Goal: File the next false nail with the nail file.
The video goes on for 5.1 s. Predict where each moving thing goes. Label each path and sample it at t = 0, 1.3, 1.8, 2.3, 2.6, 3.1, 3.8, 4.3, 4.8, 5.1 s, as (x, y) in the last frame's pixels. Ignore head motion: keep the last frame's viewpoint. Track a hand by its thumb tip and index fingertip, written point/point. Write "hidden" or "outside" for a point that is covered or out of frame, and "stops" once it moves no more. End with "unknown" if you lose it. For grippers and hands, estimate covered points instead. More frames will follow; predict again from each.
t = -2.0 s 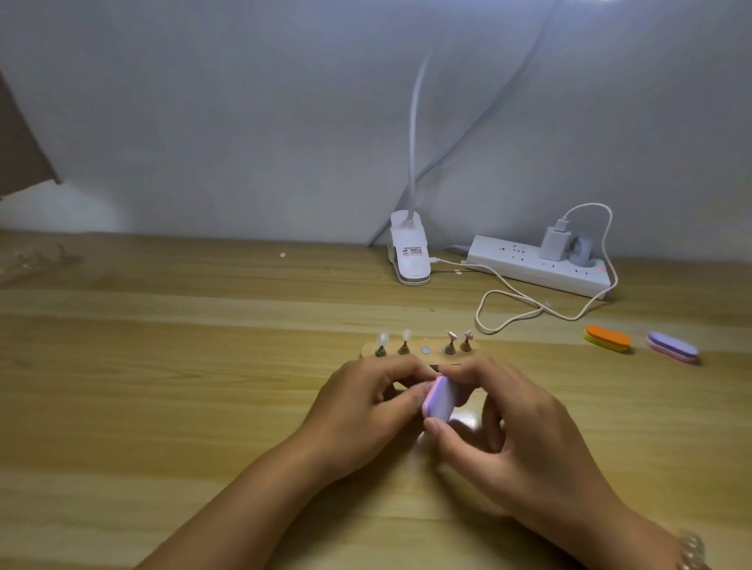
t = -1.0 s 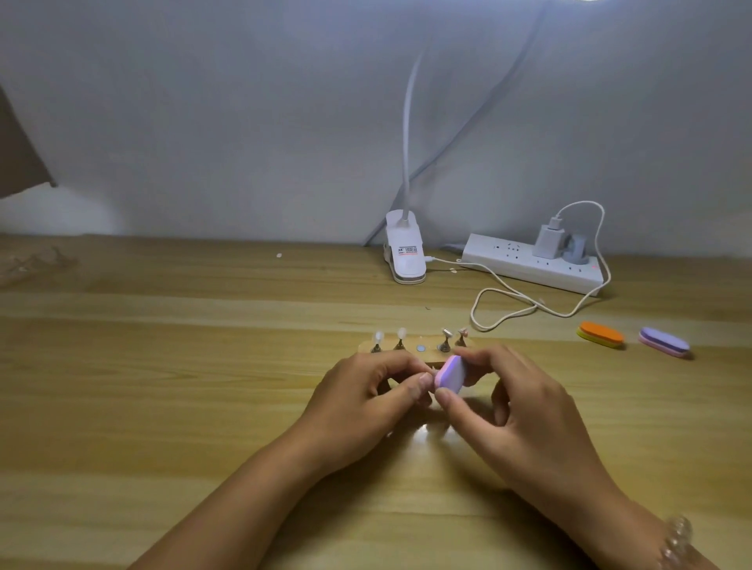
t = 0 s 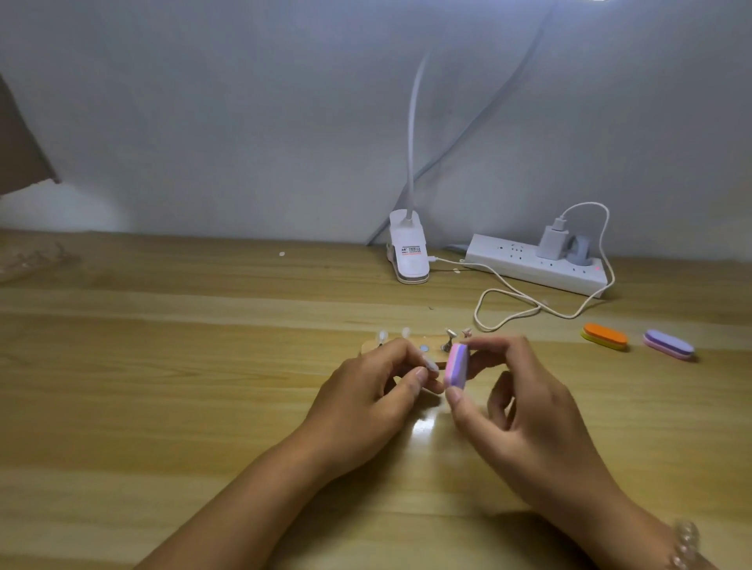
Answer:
purple and pink nail buffer: (456, 365) (448, 376) (443, 385) (457, 368) (457, 369) (465, 361) (440, 388) (454, 370) (443, 382) (442, 384)
false nail on metal holder: (430, 367) hidden hidden (441, 376) (441, 377) (441, 371) (440, 373) (439, 374) hidden hidden
left hand: (424, 371)/(433, 379) (430, 384)/(443, 382) (429, 386)/(445, 383) (437, 384)/(444, 384) (437, 385)/(445, 380) (437, 377)/(443, 377) (428, 386)/(441, 381) (430, 380)/(442, 378) (427, 386)/(444, 380) (427, 386)/(446, 382)
right hand: (444, 396)/(458, 355) (438, 396)/(454, 378) (432, 409)/(445, 382) (444, 383)/(462, 369) (445, 384)/(461, 369) (449, 382)/(467, 361) (428, 414)/(448, 384) (437, 396)/(459, 368) (425, 411)/(451, 378) (427, 409)/(448, 377)

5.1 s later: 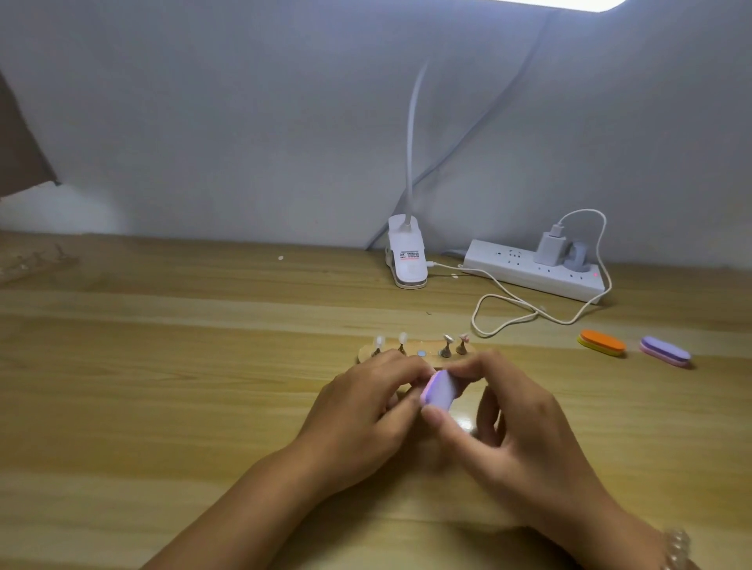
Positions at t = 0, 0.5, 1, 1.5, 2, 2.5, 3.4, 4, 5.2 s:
purple and pink nail buffer: (438, 390) (452, 379) (444, 381) (436, 394) (455, 374) (459, 370) (481, 363) (471, 364) (432, 394)
right hand: (423, 415)/(444, 383) (434, 400)/(455, 378) (429, 402)/(446, 375) (424, 419)/(439, 385) (439, 395)/(461, 374) (446, 393)/(462, 363) (464, 381)/(485, 360) (454, 380)/(477, 366) (418, 426)/(440, 390)

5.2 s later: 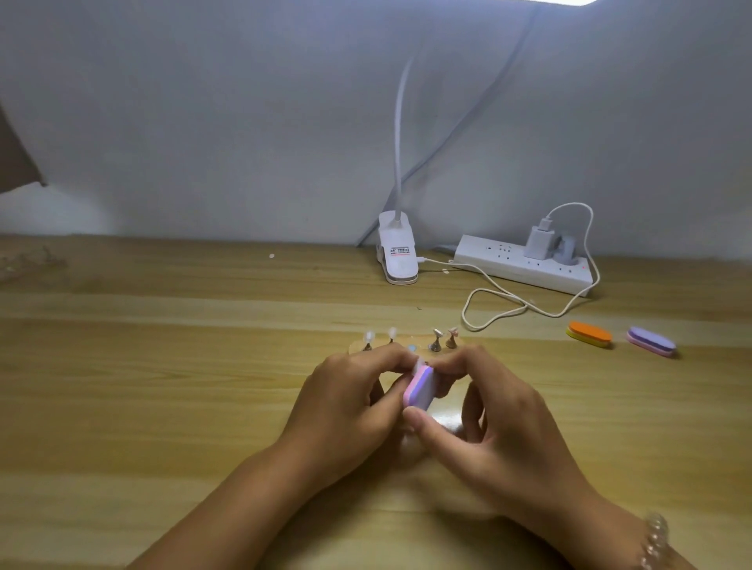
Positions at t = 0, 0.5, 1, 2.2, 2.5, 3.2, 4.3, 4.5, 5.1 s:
purple and pink nail buffer: (419, 387) (444, 362) (430, 385) (450, 366) (448, 368) (442, 368) (439, 386) (447, 366) (450, 362)
left hand: (412, 382)/(426, 379) (419, 380)/(434, 375) (415, 386)/(439, 365) (420, 384)/(436, 379) (424, 379)/(435, 377) (421, 387)/(436, 371) (414, 379)/(434, 372) (422, 384)/(441, 375) (422, 384)/(439, 378)
right hand: (405, 418)/(427, 382) (426, 389)/(452, 355) (417, 415)/(437, 376) (432, 391)/(460, 361) (430, 396)/(455, 363) (428, 391)/(448, 363) (435, 410)/(439, 379) (434, 387)/(450, 364) (437, 381)/(454, 361)

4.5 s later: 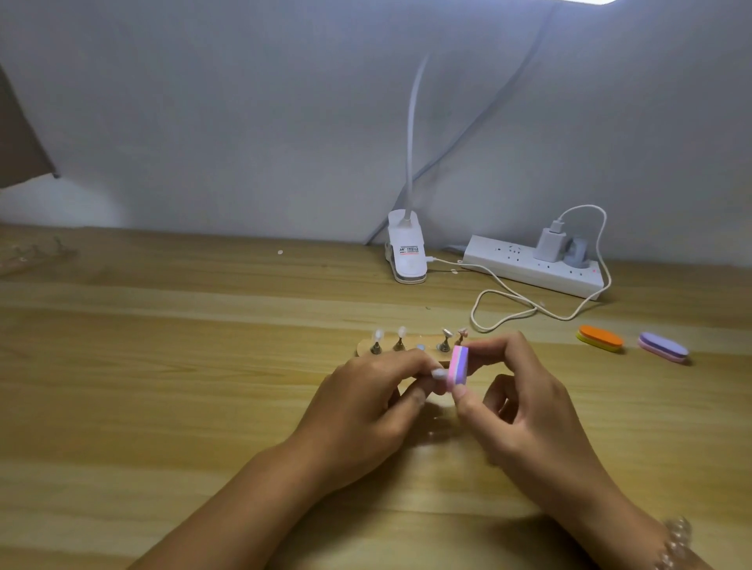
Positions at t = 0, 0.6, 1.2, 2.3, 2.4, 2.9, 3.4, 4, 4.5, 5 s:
purple and pink nail buffer: (457, 367) (461, 362) (443, 385) (446, 391) (460, 375) (445, 407) (467, 384) (438, 386) (435, 391) (465, 361)
left hand: (432, 384)/(450, 375) (431, 384)/(448, 378) (431, 377)/(446, 369) (434, 386)/(446, 381) (442, 386)/(447, 386) (433, 385)/(446, 379) (444, 399)/(452, 397) (424, 382)/(442, 370) (425, 389)/(447, 377) (436, 376)/(440, 377)
right hand: (444, 387)/(461, 364) (447, 382)/(464, 361) (432, 421)/(447, 383) (435, 419)/(449, 378) (447, 401)/(465, 369) (436, 438)/(449, 400) (454, 408)/(472, 380) (427, 418)/(447, 382) (426, 421)/(440, 382) (446, 382)/(470, 355)

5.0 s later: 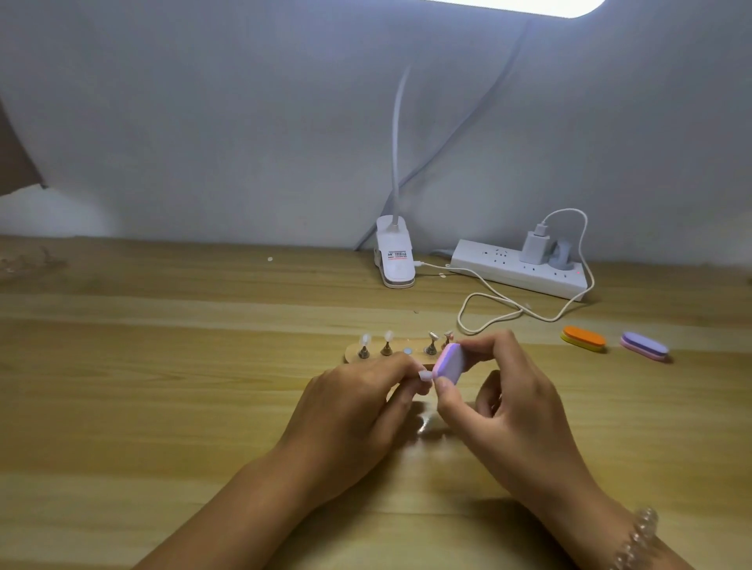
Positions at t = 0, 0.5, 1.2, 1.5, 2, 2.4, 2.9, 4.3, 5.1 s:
purple and pink nail buffer: (449, 363) (417, 387) (432, 371) (436, 368) (431, 371) (442, 364) (423, 388) (463, 356) (422, 416)
right hand: (430, 384)/(453, 357) (409, 415)/(425, 379) (420, 399)/(441, 367) (424, 393)/(445, 365) (416, 396)/(444, 368) (432, 379)/(447, 363) (413, 410)/(433, 381) (450, 365)/(469, 350) (406, 437)/(432, 400)

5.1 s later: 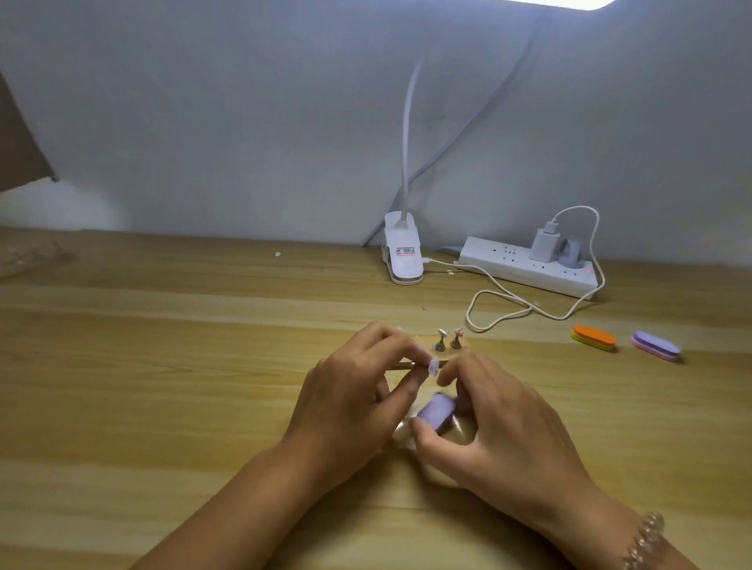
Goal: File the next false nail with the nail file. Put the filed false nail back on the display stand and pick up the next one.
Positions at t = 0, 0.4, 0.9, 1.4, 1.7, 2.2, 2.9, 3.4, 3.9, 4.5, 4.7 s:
false nail on metal holder: (432, 367) (436, 372) (454, 362) (450, 365) (453, 367) (466, 369) (462, 374) (420, 342) stops
false nail on metal holder: (441, 340) (441, 340) (441, 340) (441, 340) (441, 340) (441, 340) (441, 340) (473, 368) (468, 364) (434, 380) (431, 372)
wooden nail display stand: (423, 344) (423, 344) (413, 351) (434, 367) (440, 373) (447, 378) (446, 380) (440, 375) (418, 356) (415, 348) (415, 348)
left hand: (428, 373)/(432, 366) (437, 381)/(431, 371) (387, 361)/(363, 313) (411, 392)/(413, 348) (415, 401)/(419, 354) (421, 407)/(424, 359) (423, 409)/(426, 363) (411, 399)/(412, 353) (386, 370)/(370, 333) (431, 390)/(445, 372) (423, 381)/(436, 375)
right hand: (416, 433)/(442, 396) (433, 389)/(437, 371) (455, 378)/(458, 354) (455, 383)/(455, 360) (452, 380)/(464, 368) (455, 372)/(472, 373) (463, 388)/(469, 380) (474, 379)/(478, 368) (467, 378)/(462, 361) (438, 391)/(433, 377) (428, 417)/(448, 383)

